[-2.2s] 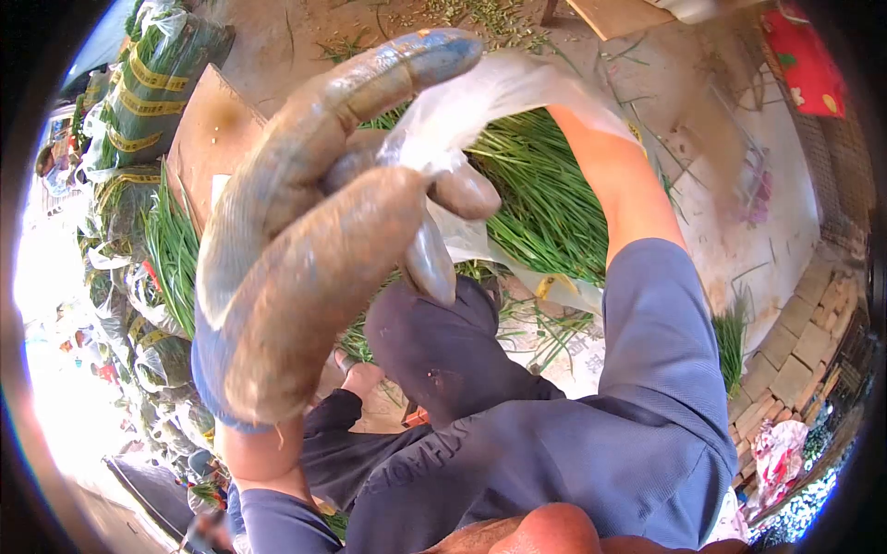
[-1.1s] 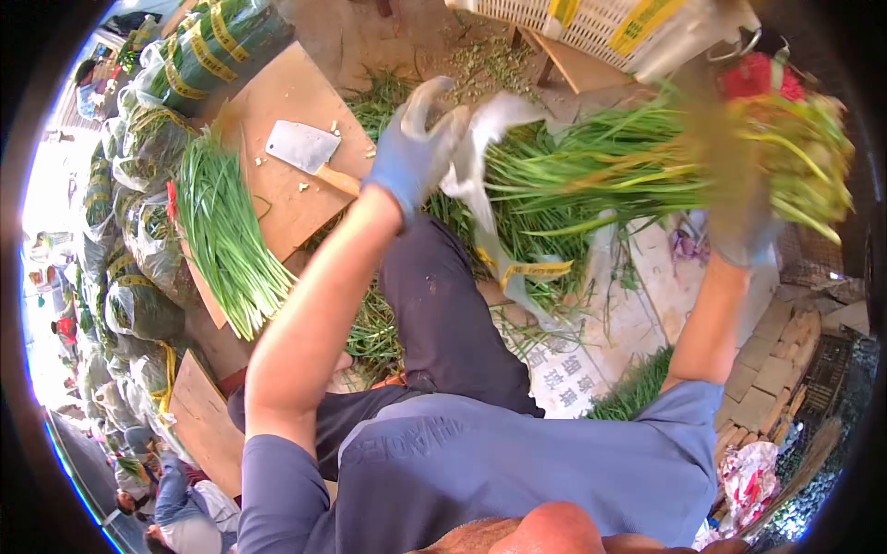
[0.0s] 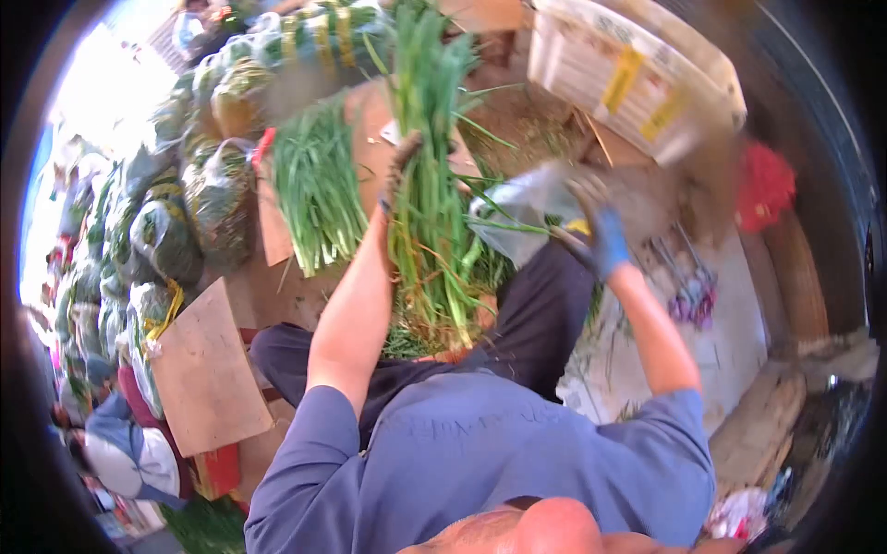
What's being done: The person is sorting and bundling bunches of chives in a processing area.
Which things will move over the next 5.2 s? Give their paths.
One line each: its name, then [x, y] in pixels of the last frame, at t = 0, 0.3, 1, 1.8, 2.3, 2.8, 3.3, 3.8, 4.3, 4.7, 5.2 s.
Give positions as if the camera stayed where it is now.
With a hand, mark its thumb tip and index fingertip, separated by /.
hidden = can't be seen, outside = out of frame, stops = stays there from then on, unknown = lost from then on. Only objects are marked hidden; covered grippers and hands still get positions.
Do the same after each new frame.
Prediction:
clear plastic bag with yellow tape: [529, 211] [546, 214] [542, 229] stops
bunch of green chives: [430, 187] [439, 187] [372, 201] [374, 182] [324, 283] [338, 245] [373, 165] [279, 159] [257, 169] [239, 201] [231, 189]
left hand: [412, 136]/[446, 137] [403, 137]/[436, 129] [392, 155]/[431, 139] [402, 204]/[444, 195] [306, 307]/[312, 291] [391, 255]/[395, 218] [350, 80]/[377, 73] [174, 84]/[191, 79] [149, 113]/[171, 99] [115, 171]/[128, 165] [102, 174]/[120, 161]
right hand: [560, 226]/[573, 184] [524, 232]/[528, 219] [496, 263]/[498, 260] [409, 118]/[394, 134] [412, 271]/[405, 270] [338, 256]/[332, 237] [352, 249]/[384, 139] [458, 289]/[455, 272] [407, 281]/[417, 239] [498, 237]/[495, 219] [383, 283]/[389, 255]

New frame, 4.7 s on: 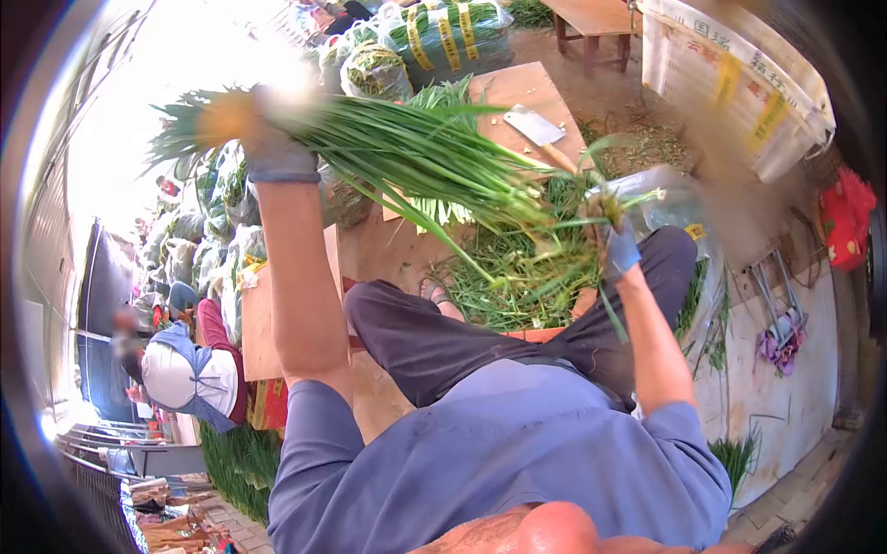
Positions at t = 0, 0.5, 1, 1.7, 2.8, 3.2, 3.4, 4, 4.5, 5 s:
bunch of green chives: [367, 141] [357, 134] [335, 135] [343, 151] [350, 185] [351, 194] [358, 196] [348, 197] stops
left hand: [263, 83]/[275, 83] [249, 85]/[266, 80] [243, 93]/[260, 88] [233, 133]/[251, 124] [256, 179]/[280, 172] [249, 209]/[263, 204] [256, 203]/[268, 198] [249, 191]/[261, 185] [228, 197]/[235, 190] [223, 200]/[231, 192]
right hand: [601, 207]/[600, 193] [489, 231]/[499, 213] [533, 311]/[536, 297] [521, 244]/[517, 246] [461, 177]/[459, 187] [578, 184]/[567, 192] [547, 295]/[559, 280] [460, 177]/[463, 180] [495, 235]/[498, 227] [543, 176]/[539, 185]

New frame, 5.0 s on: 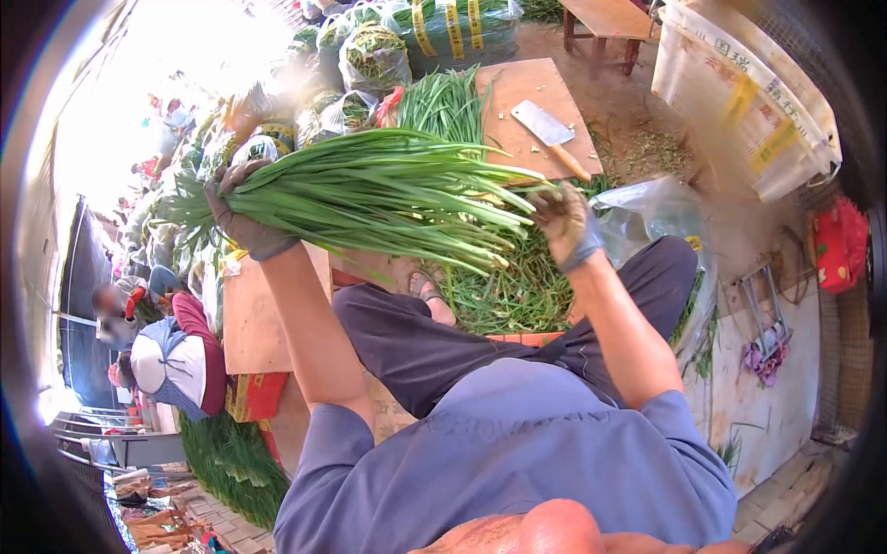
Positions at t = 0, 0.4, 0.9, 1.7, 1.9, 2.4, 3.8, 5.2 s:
bunch of green chives: [353, 191] [363, 191] [357, 219] [350, 219] [341, 223] [333, 220] [340, 221] [355, 209]
left hand: [209, 189]/[219, 180] [224, 179]/[236, 170] [211, 186]/[218, 193] [207, 175]/[207, 206] [197, 177]/[201, 199] [183, 185]/[188, 205] [183, 179]/[183, 212] [216, 183]/[224, 177]
right hand: [566, 183]/[560, 192] [493, 223]/[497, 210] [532, 235]/[526, 230] [537, 213]/[531, 220] [529, 245]/[518, 230] [565, 271]/[558, 277] [521, 217]/[514, 235] [521, 302]/[519, 286]

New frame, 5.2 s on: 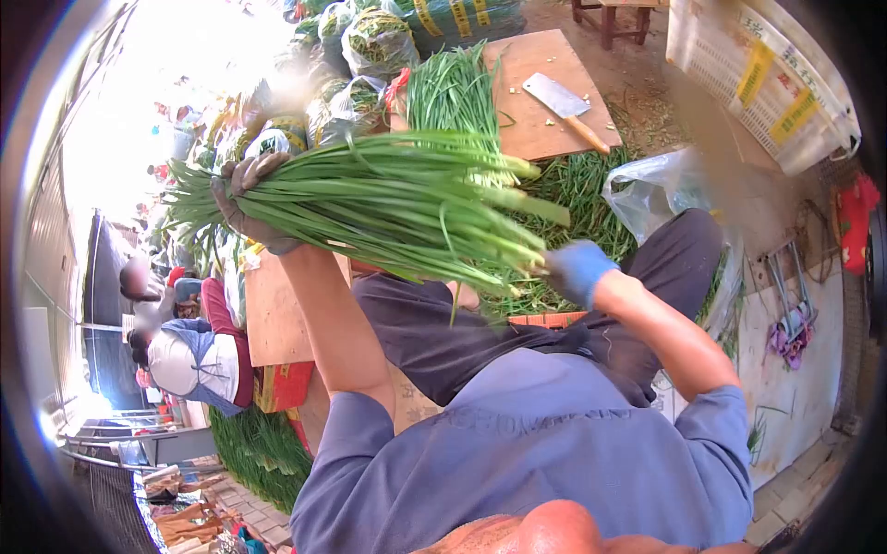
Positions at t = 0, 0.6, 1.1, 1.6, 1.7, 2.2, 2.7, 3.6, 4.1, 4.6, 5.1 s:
bunch of green chives: [358, 197] [347, 206] [347, 223] [346, 213] [346, 208] [358, 208] [346, 206] [323, 206] [335, 220] [332, 214] [351, 204]
left hand: [214, 186]/[220, 179] [191, 211]/[201, 209] [201, 213]/[213, 205] [219, 194]/[228, 186] [212, 198]/[219, 191] [209, 188]/[223, 192] [203, 187]/[210, 182] [201, 181]/[223, 172] [203, 184]/[231, 170] [217, 167]/[239, 162] [243, 159]/[262, 154]
right hand: [541, 283]/[538, 266] [509, 203]/[507, 197] [454, 198]/[455, 185] [644, 150]/[631, 181] [578, 236]/[574, 240] [512, 181]/[501, 190] [563, 264]/[572, 250] [518, 257]/[516, 247] [487, 232]/[486, 213] [445, 209]/[456, 199] [715, 157]/[699, 197]

